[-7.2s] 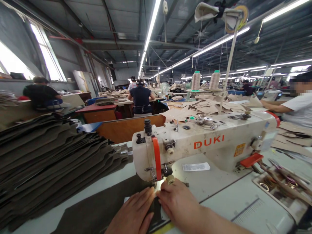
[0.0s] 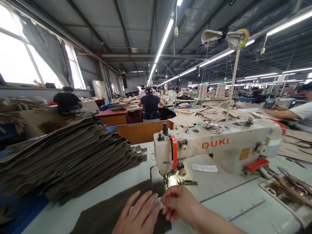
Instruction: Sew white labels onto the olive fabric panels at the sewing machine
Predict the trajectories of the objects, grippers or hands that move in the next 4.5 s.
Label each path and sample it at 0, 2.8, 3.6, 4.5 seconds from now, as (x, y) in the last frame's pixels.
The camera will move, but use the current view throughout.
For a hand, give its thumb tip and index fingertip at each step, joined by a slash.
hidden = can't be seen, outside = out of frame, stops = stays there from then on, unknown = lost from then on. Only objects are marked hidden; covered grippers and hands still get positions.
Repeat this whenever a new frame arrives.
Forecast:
olive fabric panel: (113, 212) (123, 200) (125, 199) (130, 193)
white label: (149, 207) (153, 192) (154, 194) (156, 188)
left hand: (152, 217)/(160, 207) (158, 203)/(166, 193) (161, 207)/(168, 196) (164, 198)/(169, 189)
right hand: (157, 200)/(161, 206) (169, 202)/(167, 198) (170, 196)/(168, 195) (171, 196)/(169, 193)

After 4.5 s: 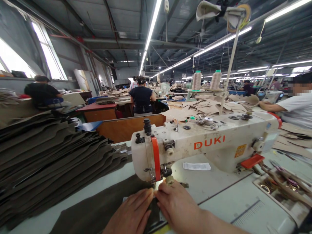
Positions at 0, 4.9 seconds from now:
right hand: (158, 204)/(156, 200) (174, 208)/(170, 215)

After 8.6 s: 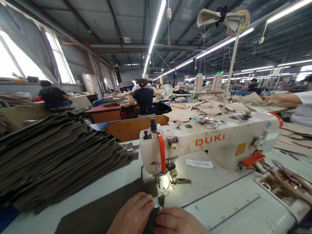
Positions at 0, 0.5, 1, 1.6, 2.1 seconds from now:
olive fabric panel: (105, 212) (106, 210) (110, 205) (113, 199) (115, 196)
white label: (145, 203) (145, 202) (143, 197) (145, 191) (146, 189)
left hand: (143, 208)/(158, 208) (144, 214)/(156, 207) (152, 215)/(156, 198) (154, 209)/(160, 193) (156, 204)/(160, 190)
right hand: outside (160, 221)/(158, 213) (159, 209)/(158, 204) (165, 197)/(162, 198) (165, 196)/(163, 197)

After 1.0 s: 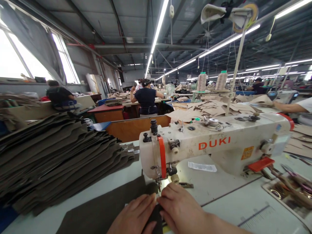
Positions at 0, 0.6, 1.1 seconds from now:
olive fabric panel: (108, 209) (111, 204) (114, 200)
white label: (143, 201) (145, 195) (146, 192)
left hand: (152, 221)/(157, 203) (154, 214)/(161, 197) (156, 209)/(161, 194)
right hand: (160, 214)/(159, 209) (166, 202)/(162, 203) (166, 200)/(164, 201)

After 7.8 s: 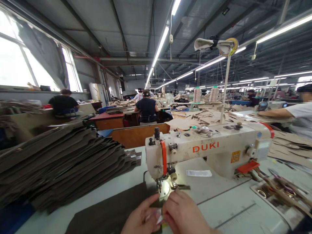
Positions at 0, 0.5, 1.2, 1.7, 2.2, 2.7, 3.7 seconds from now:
olive fabric panel: (111, 215) (111, 215) (108, 212) (112, 211) (115, 207) (112, 209) (118, 201)
white label: (156, 218) (146, 217) (140, 197) (144, 201) (145, 201) (145, 202) (147, 195)
right hand: (166, 212)/(166, 218) (153, 208)/(159, 211) (158, 216)/(154, 213) (155, 232)/(153, 227) (156, 229)/(154, 226) outside/(154, 227) (163, 201)/(162, 200)

